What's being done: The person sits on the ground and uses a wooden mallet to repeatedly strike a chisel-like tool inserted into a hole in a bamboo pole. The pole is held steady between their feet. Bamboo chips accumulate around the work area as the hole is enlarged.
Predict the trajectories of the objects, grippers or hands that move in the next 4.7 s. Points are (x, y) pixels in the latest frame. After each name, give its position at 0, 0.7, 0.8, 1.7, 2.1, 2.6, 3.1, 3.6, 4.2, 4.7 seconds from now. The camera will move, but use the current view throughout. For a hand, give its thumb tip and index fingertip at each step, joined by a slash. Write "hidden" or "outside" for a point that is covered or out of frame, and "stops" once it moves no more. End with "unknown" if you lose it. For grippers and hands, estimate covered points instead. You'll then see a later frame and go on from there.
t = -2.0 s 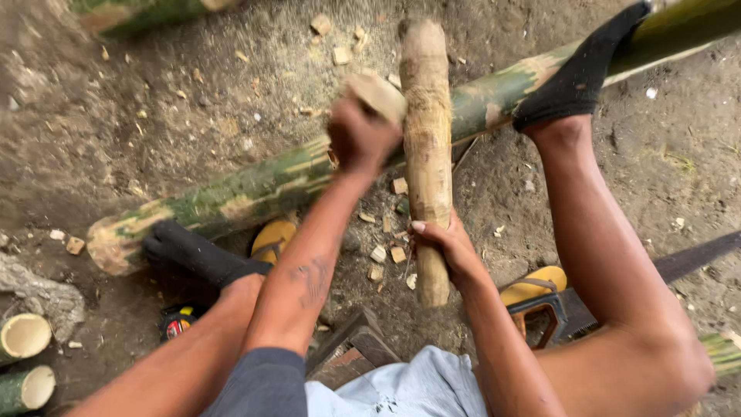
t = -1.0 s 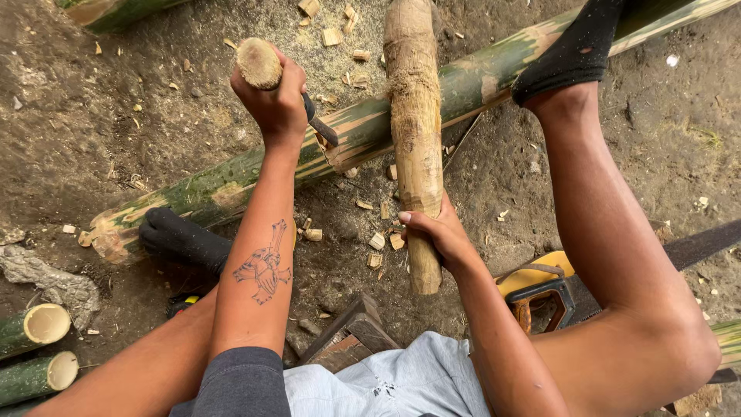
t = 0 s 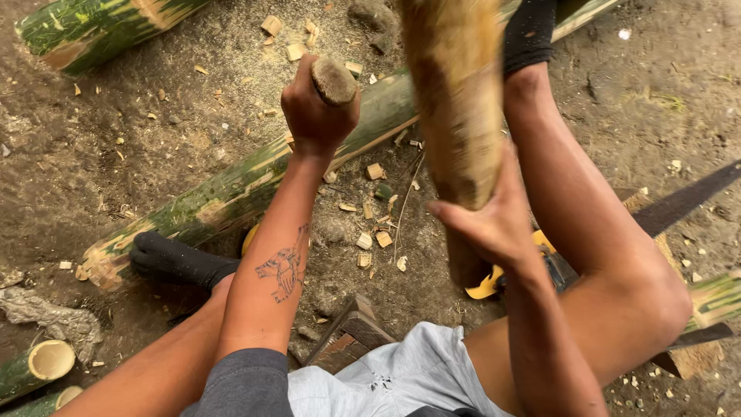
wooden club mallet: (460, 116) (678, 103) (360, 93) (505, 108) (403, 142) (387, 131) (384, 140) (382, 135) (390, 133) (334, 97)
wooden-handled chisel: (324, 104) (312, 102) (311, 104) (301, 120) (304, 134) (204, 56) (266, 112) (268, 107) (267, 115) (300, 116)
left hand: (345, 77)/(336, 75) (333, 79)/(320, 67) (340, 70)/(325, 62) (317, 90)/(296, 80) (317, 87)/(303, 83) (200, 8)/outside (268, 76)/(266, 74) (267, 77)/(268, 75) (275, 85)/(275, 84) (325, 96)/(320, 92)
right hand: (432, 207)/(481, 131) (423, 189)/(465, 80) (408, 199)/(436, 114) (456, 201)/(521, 132) (395, 213)/(424, 170) (388, 209)/(417, 167) (384, 211)/(415, 168) (384, 210)/(416, 167) (389, 212)/(417, 160) (426, 207)/(427, 103)

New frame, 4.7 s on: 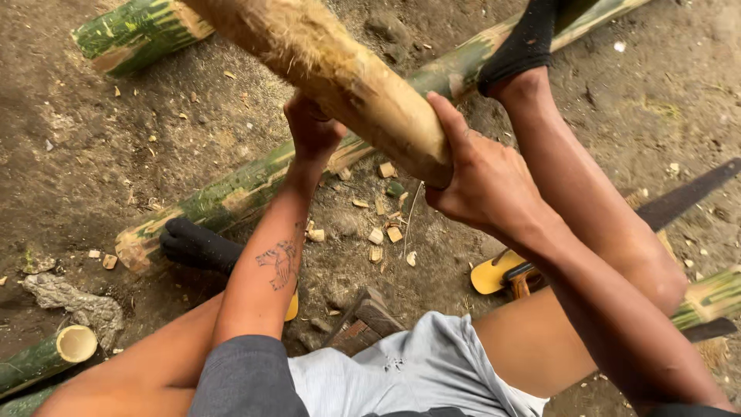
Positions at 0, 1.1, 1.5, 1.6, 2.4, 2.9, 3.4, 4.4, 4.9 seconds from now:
wooden club mallet: (353, 93) (392, 119) (406, 145) (407, 136) (396, 136) (400, 135) (402, 130) (125, 160) outside
wooden-handled chisel: (318, 118) (339, 132) (337, 105) (338, 133) (274, 65) (229, 163) (233, 162) (262, 158) (273, 161)
left hand: (341, 100)/(338, 97) (350, 104)/(340, 98) (356, 89)/(341, 85) (356, 112)/(342, 108) (315, 47)/(293, 38) (212, 138)/(208, 140) (213, 141)/(217, 145) (252, 141)/(245, 136) (261, 133)/(257, 132)
right hand: (435, 195)/(436, 97) (428, 210)/(453, 137) (407, 207)/(437, 167) (404, 204)/(434, 165) (401, 206)/(431, 166) (399, 203)/(429, 166) (400, 203)/(432, 167) (248, 221)/(119, 105) (53, 220)/outside

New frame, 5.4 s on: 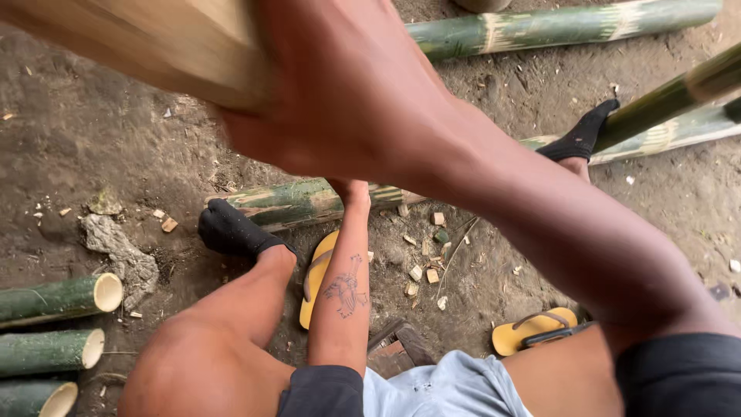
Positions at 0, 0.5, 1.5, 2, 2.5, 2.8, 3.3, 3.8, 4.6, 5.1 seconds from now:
wooden club mallet: (145, 41) (155, 64) (486, 181) (452, 190) (452, 189) (452, 184) (454, 183) (506, 109) (380, 156) (386, 141)
wooden-handled chisel: hidden hidden (377, 116) (381, 123) (387, 123) (387, 126) (378, 126) (365, 143) hidden hidden
left hand: (356, 145)/(341, 141) (362, 149)/(350, 146) (392, 105)/(385, 105) (402, 116)/(390, 115) (404, 116)/(393, 118) (405, 115)/(395, 114) (399, 120)/(389, 117) (386, 141)/(379, 139) (387, 150)/(373, 137) (404, 149)/(391, 137)
right hand: (308, 141)/(296, 20) (347, 161)/(315, 61) (474, 246)/(505, 212) (451, 251)/(475, 222) (449, 251)/(474, 222) (449, 249)/(474, 221) (454, 248)/(478, 218) (466, 186)/(470, 107) (446, 215)/(431, 139) (453, 202)/(444, 134)

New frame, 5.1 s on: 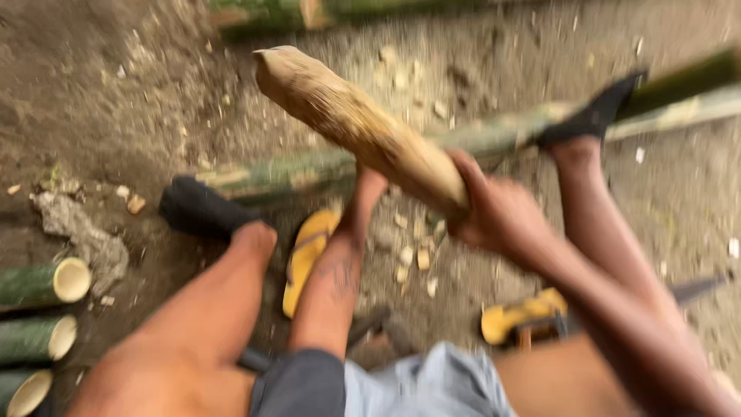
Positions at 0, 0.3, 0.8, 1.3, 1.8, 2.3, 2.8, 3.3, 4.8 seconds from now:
wooden club mallet: (382, 145) (473, 170) (448, 198) (451, 199) (450, 200) (452, 198) (460, 198) (533, 159) (442, 157)
wooden-handled chisel: hidden (380, 136) (398, 125) (396, 123) (384, 128) (385, 126) (386, 131) (379, 131) hidden
left hand: (405, 143)/(392, 128) (404, 113)/(379, 102) (417, 125)/(407, 122) (409, 104)/(398, 103) (403, 115)/(396, 114) (403, 115)/(394, 114) (405, 117)/(400, 119) (398, 121)/(392, 120) (406, 137)/(407, 136)
right hand: (455, 217)/(450, 139) (464, 257)/(501, 207) (448, 265)/(477, 230) (445, 263)/(474, 231) (443, 265)/(473, 232) (443, 265)/(473, 233) (449, 265)/(482, 228) (501, 231)/(570, 165) (478, 252)/(501, 180)

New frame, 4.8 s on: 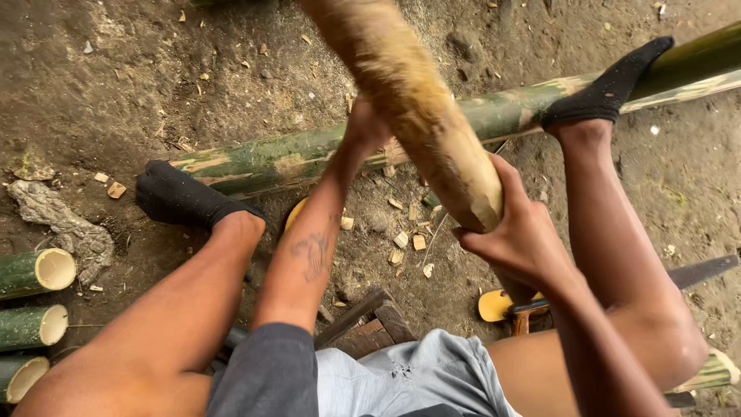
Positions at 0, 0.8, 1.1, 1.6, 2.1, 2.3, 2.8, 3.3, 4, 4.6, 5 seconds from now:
wooden club mallet: (428, 127) (497, 159) (560, 146) (402, 116) (393, 149) (451, 162) (462, 182) (462, 174) (475, 182) (503, 180) (537, 157)
wooden-handled chisel: hidden (355, 106) (349, 118) (357, 129) (363, 120) (365, 116) (397, 97) (400, 101) (413, 106) stops
left hand: (398, 100)/(399, 99) (373, 85)/(366, 85) (367, 94)/(359, 96) (390, 114)/(381, 112) (386, 119)/(380, 111) (387, 137)/(375, 113) (429, 89)/(404, 62) (417, 79)/(419, 79) (438, 87)/(438, 89) (438, 88)/(441, 88) (438, 93)/(441, 91)
right hand: (467, 236)/(497, 154) (477, 253)/(518, 195) (524, 250)/(595, 170) (477, 225)/(494, 126) (455, 237)/(460, 162) (476, 279)/(513, 210) (448, 249)/(481, 215) (450, 246)/(484, 207) (458, 259)/(491, 217) (482, 266)/(517, 215) (508, 247)/(573, 171)

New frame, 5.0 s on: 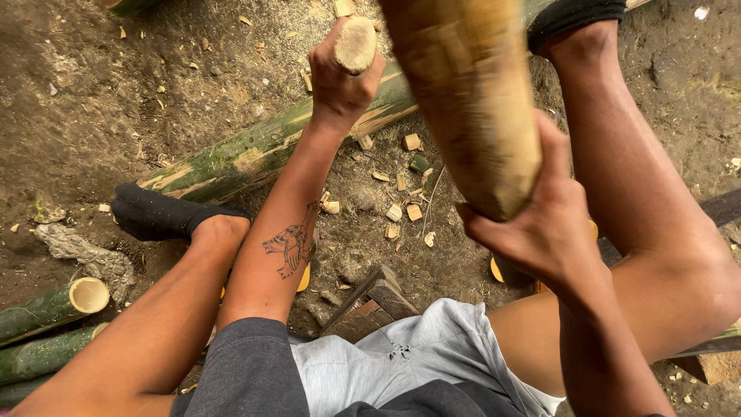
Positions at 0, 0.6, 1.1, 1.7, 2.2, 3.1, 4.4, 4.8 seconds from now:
wooden club mallet: (469, 98) (566, 106) (718, 173) (481, 95) (404, 106) (445, 120) (424, 118) (421, 113)
wooden-handled chisel: (352, 67) (370, 78) (371, 91) (366, 104) (361, 114) (345, 103) (249, 87) (254, 77)
left hand: (373, 47)/(375, 43) (397, 79)/(393, 66) (398, 97)/(394, 69) (392, 95)/(384, 83) (384, 93)/(383, 86) (375, 141)/(376, 106) (238, 56)/(237, 56) (252, 46)/(248, 45)
right hand: (459, 209)/(515, 106) (459, 211)/(517, 122) (499, 236)/(589, 126) (433, 214)/(487, 150) (421, 220)/(464, 161) (427, 202)/(463, 165) (409, 198)/(447, 162) (409, 194)/(447, 158)

